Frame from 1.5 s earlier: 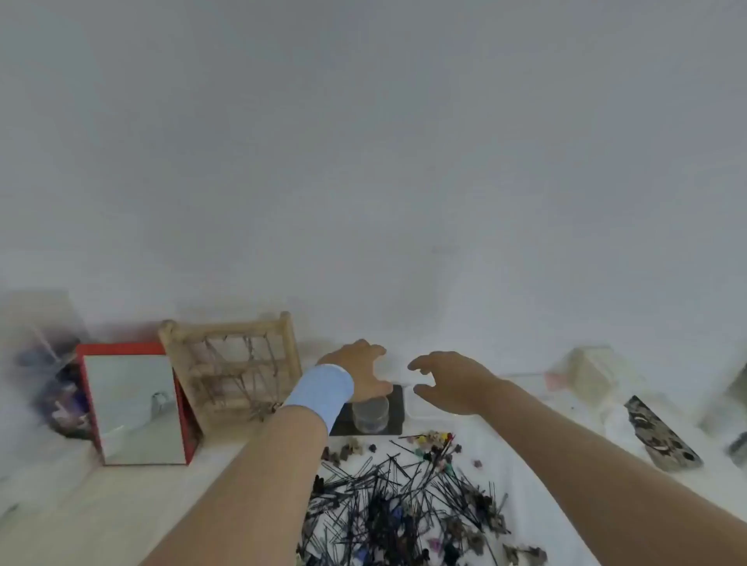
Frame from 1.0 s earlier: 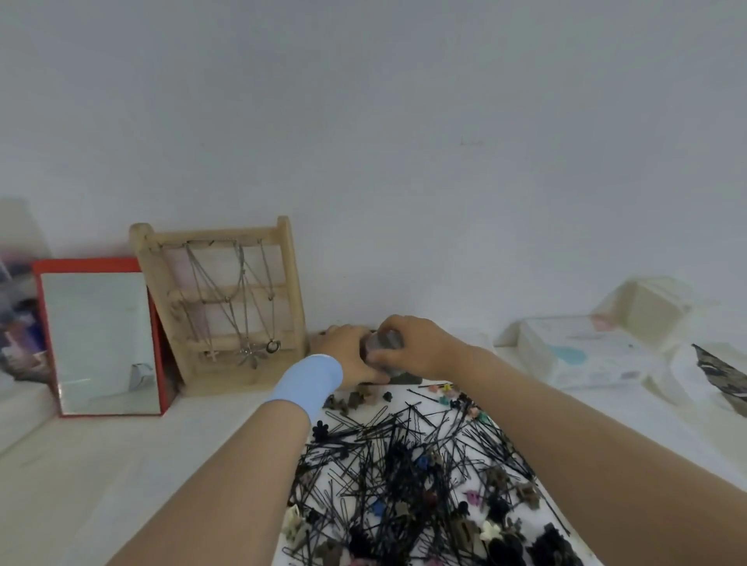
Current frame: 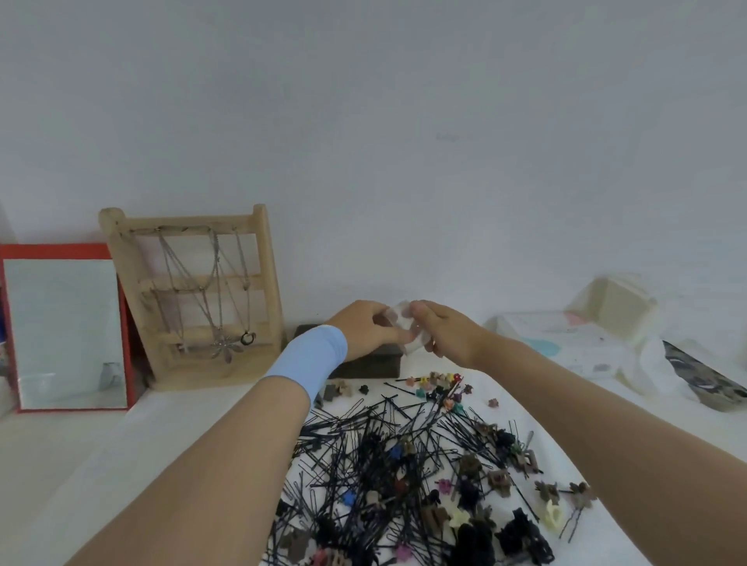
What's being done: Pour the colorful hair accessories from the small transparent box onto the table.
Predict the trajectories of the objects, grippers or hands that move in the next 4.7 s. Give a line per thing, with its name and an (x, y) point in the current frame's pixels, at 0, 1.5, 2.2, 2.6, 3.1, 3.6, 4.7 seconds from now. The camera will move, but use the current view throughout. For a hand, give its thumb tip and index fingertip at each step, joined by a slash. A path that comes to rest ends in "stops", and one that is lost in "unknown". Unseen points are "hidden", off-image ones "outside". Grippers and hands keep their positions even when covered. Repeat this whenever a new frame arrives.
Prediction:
small round transparent box: (404, 327) (283, 370) hidden hidden hidden hidden hidden
dark storage box with hinged lid: (356, 361) (356, 361) (321, 355) (350, 351) (348, 351) (348, 341) (345, 342)
left hand: (419, 333)/(401, 329) (285, 393)/(274, 341) (282, 358)/(292, 324) (312, 366)/(321, 346) (311, 344)/(315, 335) (339, 367)/(348, 347) (332, 349)/(340, 350)
right hand: (414, 301)/(403, 317) (314, 360)/(299, 344) (354, 349)/(336, 337) (383, 358)/(380, 352) (375, 351)/(376, 339) (393, 308)/(389, 311) (360, 357)/(352, 359)

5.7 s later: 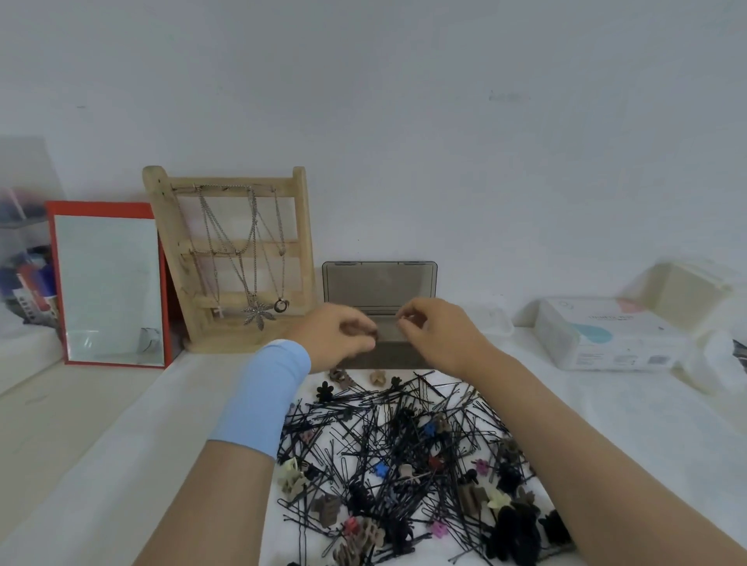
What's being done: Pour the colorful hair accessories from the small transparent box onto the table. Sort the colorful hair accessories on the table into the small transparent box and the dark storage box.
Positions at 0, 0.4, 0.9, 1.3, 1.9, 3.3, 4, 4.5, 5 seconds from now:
left hand: (374, 341)/(379, 330) (345, 349)/(351, 346) (353, 386)/(362, 386) (364, 330)/(374, 305) (319, 391)/(323, 394) (426, 415)/(429, 404) (457, 367)/(467, 364) (544, 429)/(551, 419) (513, 414)/(517, 407)
right hand: (400, 318)/(396, 315) (377, 374)/(361, 364) (386, 372)/(390, 374) (409, 323)/(399, 300) (348, 371)/(326, 373) (440, 437)/(424, 417) (506, 349)/(487, 353) (551, 388)/(539, 391) (530, 433)/(547, 420)

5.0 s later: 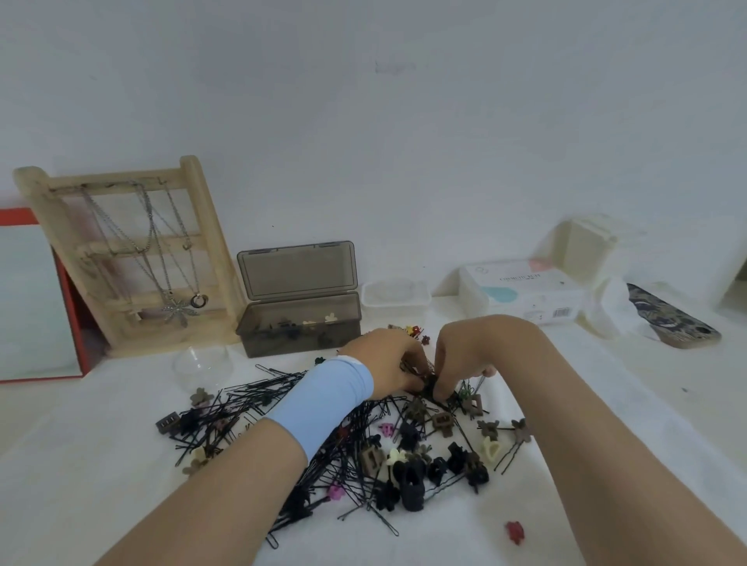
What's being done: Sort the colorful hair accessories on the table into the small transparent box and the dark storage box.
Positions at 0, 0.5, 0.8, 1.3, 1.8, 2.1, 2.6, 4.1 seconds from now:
left hand: (422, 379)/(427, 372) (388, 339)/(392, 325) (312, 295)/(320, 283) (299, 305)/(305, 294) (382, 319)/(394, 330) (415, 340)/(415, 309) (423, 399)/(435, 387) (297, 317)/(304, 295)
right hand: (435, 394)/(453, 380) (413, 339)/(410, 349) (359, 303)/(354, 299) (339, 299)/(325, 277) (398, 330)/(401, 332) (404, 330)/(405, 305) (469, 416)/(459, 392) (330, 314)/(314, 290)

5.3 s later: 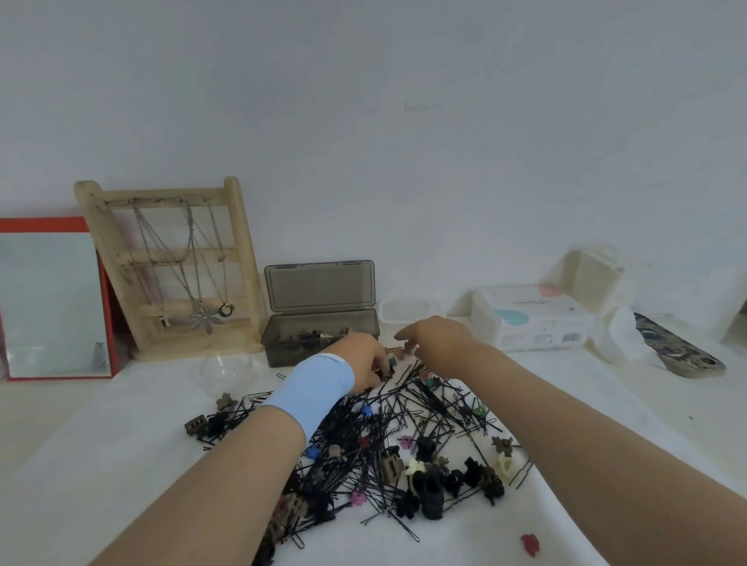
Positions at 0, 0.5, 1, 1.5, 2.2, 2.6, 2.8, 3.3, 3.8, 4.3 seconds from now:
left hand: (379, 377)/(389, 369) (367, 342)/(371, 338) (313, 328)/(314, 313) (243, 403)/(252, 399) (196, 427)/(197, 424) (186, 394)/(208, 402) (225, 424)/(212, 416) (176, 423)/(193, 425) (218, 366)/(218, 362) (291, 328)/(300, 306)
right hand: (427, 349)/(396, 333) (405, 340)/(408, 336) (338, 320)/(342, 316) (260, 413)/(257, 407) (195, 433)/(206, 426) (246, 432)/(219, 401) (246, 392)/(246, 398) (239, 385)/(211, 394) (271, 341)/(269, 345) (332, 325)/(321, 319)

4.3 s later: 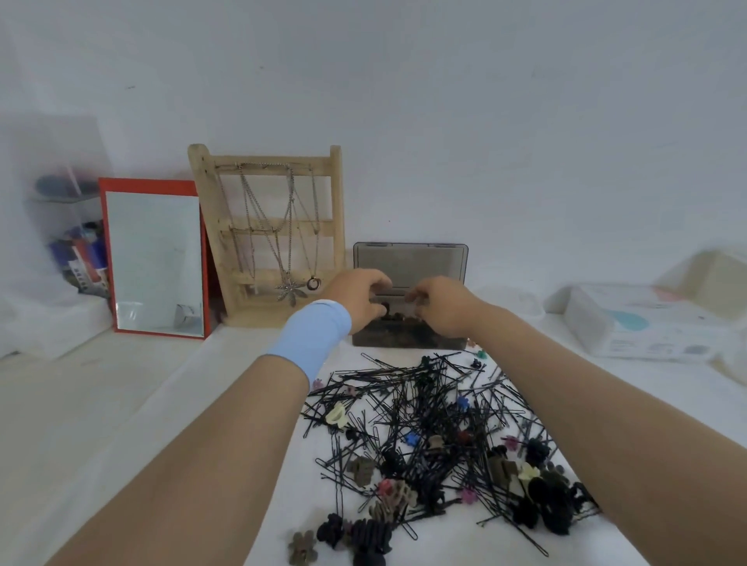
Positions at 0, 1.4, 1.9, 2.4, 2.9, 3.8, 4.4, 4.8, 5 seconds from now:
large black toothed claw clip: (370, 541) (370, 541) (370, 541) (370, 541) (370, 541) (364, 466) (389, 298) hidden hidden
cream claw clip: (337, 415) (362, 450) (341, 378) (385, 284) hidden hidden hidden hidden hidden
brown square claw clip: (362, 470) (362, 471) (358, 401) hidden hidden hidden hidden hidden hidden
left hand: (381, 308)/(390, 287) (375, 469)/(383, 457) (359, 396)/(369, 393) (395, 293)/(401, 278) (390, 334)/(394, 330) (366, 461)/(374, 448) (397, 291)/(397, 280) (392, 305)/(398, 286) (379, 375)/(377, 367)
right hand: (421, 309)/(408, 302) (421, 473)/(406, 459) (422, 423)/(402, 416) (428, 307)/(414, 300) (414, 325)/(400, 325) (412, 433)/(393, 428) (439, 301)/(427, 289) (423, 307)/(410, 297) (394, 346)/(383, 349)

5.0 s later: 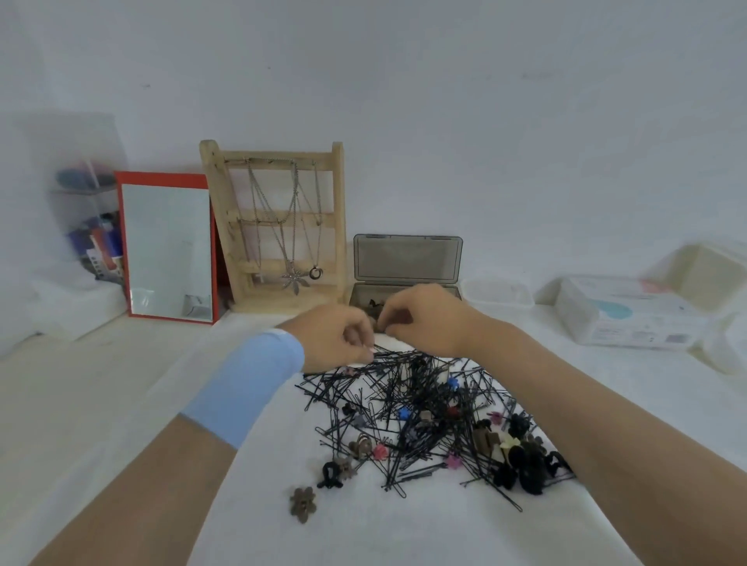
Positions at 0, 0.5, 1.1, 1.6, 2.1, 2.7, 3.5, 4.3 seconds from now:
small black claw clip: (330, 475) (338, 431) (346, 383) (308, 465) hidden hidden hidden hidden
left hand: (375, 354)/(373, 347) (335, 496)/(328, 471) (375, 405)/(378, 395) (322, 510)/(331, 479) (353, 380)/(360, 373) (399, 301)/(408, 276) (559, 468)/(551, 439) (494, 366)/(519, 384)
right hand: (389, 328)/(379, 331) (339, 495)/(332, 462) (411, 391)/(401, 391) (355, 443)/(347, 431) (406, 351)/(396, 343) (434, 298)/(415, 284) (536, 406)/(521, 405) (567, 388)/(534, 403)

